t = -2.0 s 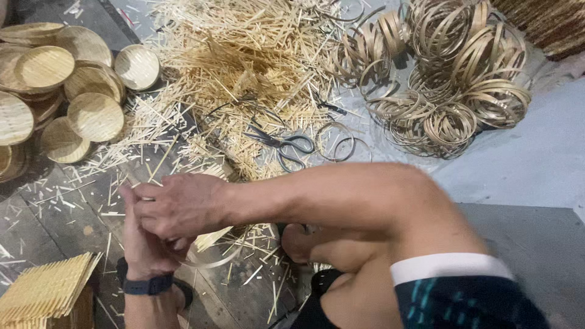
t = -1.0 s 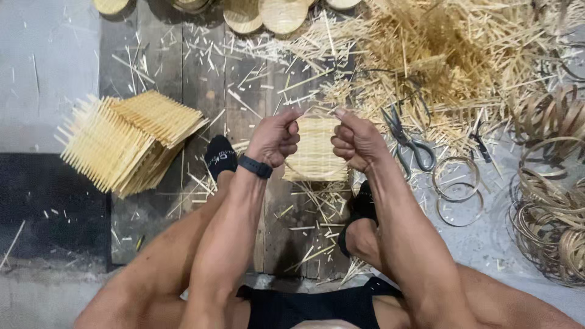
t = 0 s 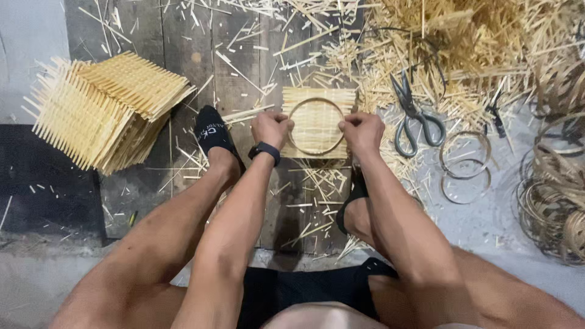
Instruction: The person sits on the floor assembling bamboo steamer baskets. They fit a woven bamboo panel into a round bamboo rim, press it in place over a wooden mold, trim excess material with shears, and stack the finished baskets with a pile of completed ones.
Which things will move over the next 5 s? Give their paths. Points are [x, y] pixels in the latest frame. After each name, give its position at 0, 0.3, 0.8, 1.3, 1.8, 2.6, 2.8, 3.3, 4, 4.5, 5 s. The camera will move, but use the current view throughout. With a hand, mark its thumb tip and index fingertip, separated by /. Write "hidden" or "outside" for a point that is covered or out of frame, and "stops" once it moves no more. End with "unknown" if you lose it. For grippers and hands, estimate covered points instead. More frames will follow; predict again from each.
metal shears: [412, 114] [412, 114] [412, 114] [412, 114] [412, 114] [412, 114] [412, 114] [409, 133] [375, 135] [372, 121] [368, 121]
woven bamboo panel: [317, 122] [317, 122] [317, 122] [317, 122] [324, 118] [328, 123] [318, 115] [352, 98] [339, 89] [343, 86] [340, 90]
bamboo rim ring: [316, 126] [316, 126] [317, 125] [318, 129] [322, 129] [319, 123] [320, 120] [323, 112] [328, 118] stops
left hand: [291, 121]/[286, 115] [291, 120]/[286, 114] [292, 121]/[288, 114] [291, 107]/[289, 106] [324, 99]/[325, 94] [324, 103]/[323, 89] [319, 130]/[330, 126] [327, 139]/[331, 107] [340, 136]/[334, 105] [329, 140]/[338, 111] [331, 134]/[336, 116]
right hand: [341, 121]/[346, 116] [339, 120]/[345, 116] [339, 118]/[346, 114] [345, 124]/[342, 130] [312, 147]/[313, 162] [440, 86]/[449, 93] [439, 122]/[447, 117] [400, 151]/[407, 142] [376, 145]/[394, 145] [380, 135]/[397, 124] [379, 135]/[393, 128]

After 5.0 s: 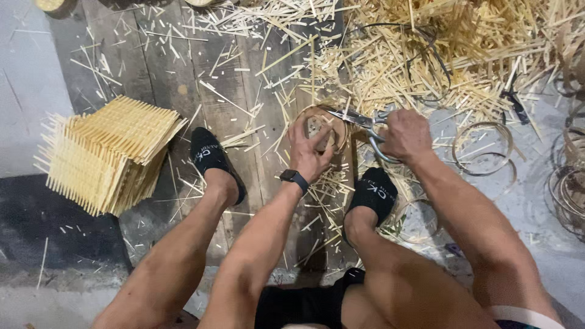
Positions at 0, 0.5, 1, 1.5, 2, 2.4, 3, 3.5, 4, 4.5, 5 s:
metal shears: [367, 124] [372, 123] [370, 123] [362, 127] [361, 123] [363, 125] [371, 125] [392, 109] [417, 104] stops
round wooden mold: [322, 131] [320, 135] [319, 135] [317, 132] [321, 135] [320, 135] [318, 135] [321, 139] [330, 150] [326, 140] [331, 149]
woven bamboo panel: [323, 110] [321, 113] [319, 114] [316, 114] [321, 115] hidden hidden hidden [330, 139] [325, 140] [319, 137]
bamboo rim ring: [322, 131] [320, 135] [319, 135] [317, 132] [321, 135] [320, 136] [318, 135] [321, 137] [330, 147] [325, 140] [320, 137]
left hand: [329, 145]/[330, 127] [323, 156]/[319, 121] [318, 149]/[311, 117] [333, 148]/[322, 121] [329, 145]/[308, 117] [337, 148]/[311, 117] [321, 157]/[329, 121] [322, 156]/[327, 126] [324, 127]/[321, 121] [307, 155]/[311, 148] [311, 146]/[309, 133]
right hand: [382, 137]/[397, 128] [384, 134]/[398, 122] [380, 138]/[397, 122] [374, 139]/[393, 126] [377, 135]/[392, 126] [374, 138]/[394, 127] [381, 140]/[400, 132] [400, 130]/[413, 124] [346, 137]/[348, 137] [346, 150]/[347, 155] [349, 146]/[353, 138]

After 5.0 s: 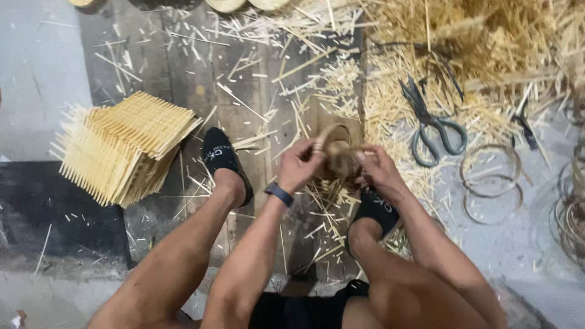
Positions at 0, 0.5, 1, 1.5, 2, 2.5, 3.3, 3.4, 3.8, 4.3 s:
round wooden mold: [341, 159] [366, 153] [353, 152] [327, 152] [326, 153] [326, 153] [326, 153] [326, 153] [326, 153] hidden
woven bamboo panel: [329, 146] [305, 154] hidden hidden hidden hidden hidden hidden hidden hidden
bamboo rim ring: [330, 146] [305, 154] hidden hidden hidden hidden hidden hidden hidden hidden
woven bamboo panel: hidden hidden hidden hidden [154, 118] [255, 97] [259, 99] [259, 99] [268, 96] [326, 151]
woven bamboo panel: hidden hidden hidden hidden hidden [253, 93] [206, 69] stops
left hand: [321, 154]/[319, 142] [298, 119]/[298, 132] [305, 108]/[309, 123] [259, 131]/[248, 120] [170, 130]/[161, 128] [236, 126]/[237, 120] [260, 125]/[242, 119] [257, 116]/[234, 123] [261, 122]/[250, 122] [303, 168]/[298, 162]
right hand: [359, 157]/[363, 150] [385, 158]/[370, 160] [374, 155]/[357, 152] [341, 157]/[340, 154] [347, 157]/[343, 158] [350, 157]/[346, 162] [368, 146]/[360, 150] [367, 149]/[359, 153] [363, 151]/[356, 155] [349, 153]/[354, 152]

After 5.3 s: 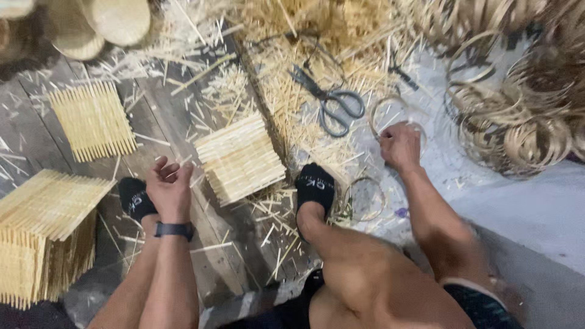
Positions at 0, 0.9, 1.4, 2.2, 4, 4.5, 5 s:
woven bamboo panel: [239, 158] [239, 158] [239, 158] [239, 158] [247, 156] [254, 155] [248, 158]
bamboo rim ring: [393, 119] [168, 179] [181, 178] [245, 161] [250, 156] [254, 154] [248, 159]
left hand: [187, 165]/[165, 156] [122, 138]/[181, 180] [137, 140]/[147, 155] [223, 158]/[217, 155] [236, 123]/[239, 117] [254, 116]/[257, 119] [248, 121]/[244, 129]
right hand: [381, 140]/[383, 138] [190, 198]/[189, 182] [227, 113]/[221, 133] [267, 140]/[270, 136] [272, 144]/[278, 160] [262, 174]/[265, 186] [262, 136]/[270, 142]

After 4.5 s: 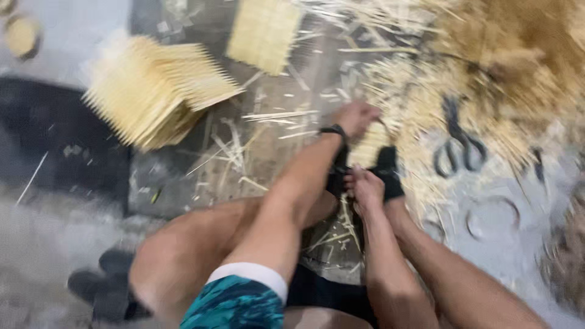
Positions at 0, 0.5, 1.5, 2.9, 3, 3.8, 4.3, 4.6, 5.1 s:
metal shears: [456, 137] [456, 137] [447, 144] [413, 148] [408, 146] [415, 144] [406, 142] [402, 139] [407, 140]
round wooden mold: hidden hidden [358, 133] [373, 136] [372, 135] [371, 137] [369, 139] [366, 142] [363, 137]
woven bamboo panel: [370, 143] [380, 134] [399, 113] [412, 106] [411, 106] [409, 107] [406, 111] hidden hidden
bamboo rim ring: [370, 143] [360, 146] [358, 135] [373, 136] [372, 135] [371, 137] [369, 139] [367, 140] [363, 136]
left hand: [384, 110]/[379, 114] [377, 111]/[364, 116] [357, 148]/[349, 115] [378, 154]/[372, 128] [377, 154]/[373, 128] [374, 153]/[369, 122] [362, 157]/[375, 128] [353, 159]/[379, 136] [364, 161]/[375, 142]
right hand: [355, 162]/[349, 174] [379, 132]/[380, 141] [436, 171]/[454, 153] [417, 163]/[435, 158] [411, 164]/[432, 154] [414, 161]/[440, 155] [422, 158]/[433, 153] [409, 157]/[431, 147] [420, 157]/[431, 156]

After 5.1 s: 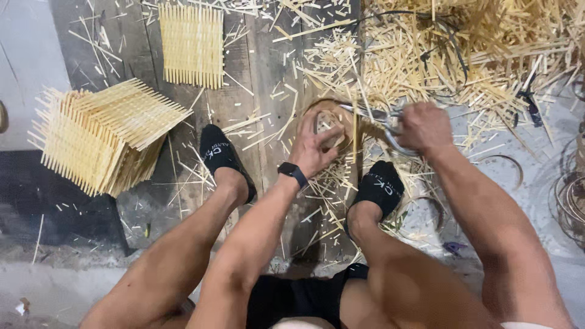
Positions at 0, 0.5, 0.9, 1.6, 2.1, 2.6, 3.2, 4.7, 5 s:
metal shears: [378, 116] [381, 116] [389, 112] [384, 118] [419, 111] stops
round wooden mold: [328, 126] [327, 125] [325, 124] [330, 129] [339, 146] [342, 155] [334, 145] [369, 139] [349, 138]
woven bamboo panel: hidden hidden hidden hidden [339, 138] [341, 149] [333, 146] [258, 52] hidden
bamboo rim ring: [328, 125] [327, 125] [325, 124] [330, 129] [339, 143] [340, 152] [333, 146] [258, 52] hidden
left hand: [336, 151]/[342, 129] [334, 144]/[311, 109] [325, 143]/[317, 109] [336, 146]/[334, 114] [330, 122]/[326, 119] [327, 137]/[324, 132] [310, 144]/[317, 144] [206, 42]/[243, 33] [319, 97]/[324, 120]
right hand: [398, 130]/[410, 125] [398, 129]/[415, 116] [394, 130]/[417, 115] [386, 135]/[410, 136] [361, 132]/[362, 127] [360, 139]/[358, 137] [356, 145]/[357, 146] [380, 150]/[373, 137] [361, 148]/[356, 135]

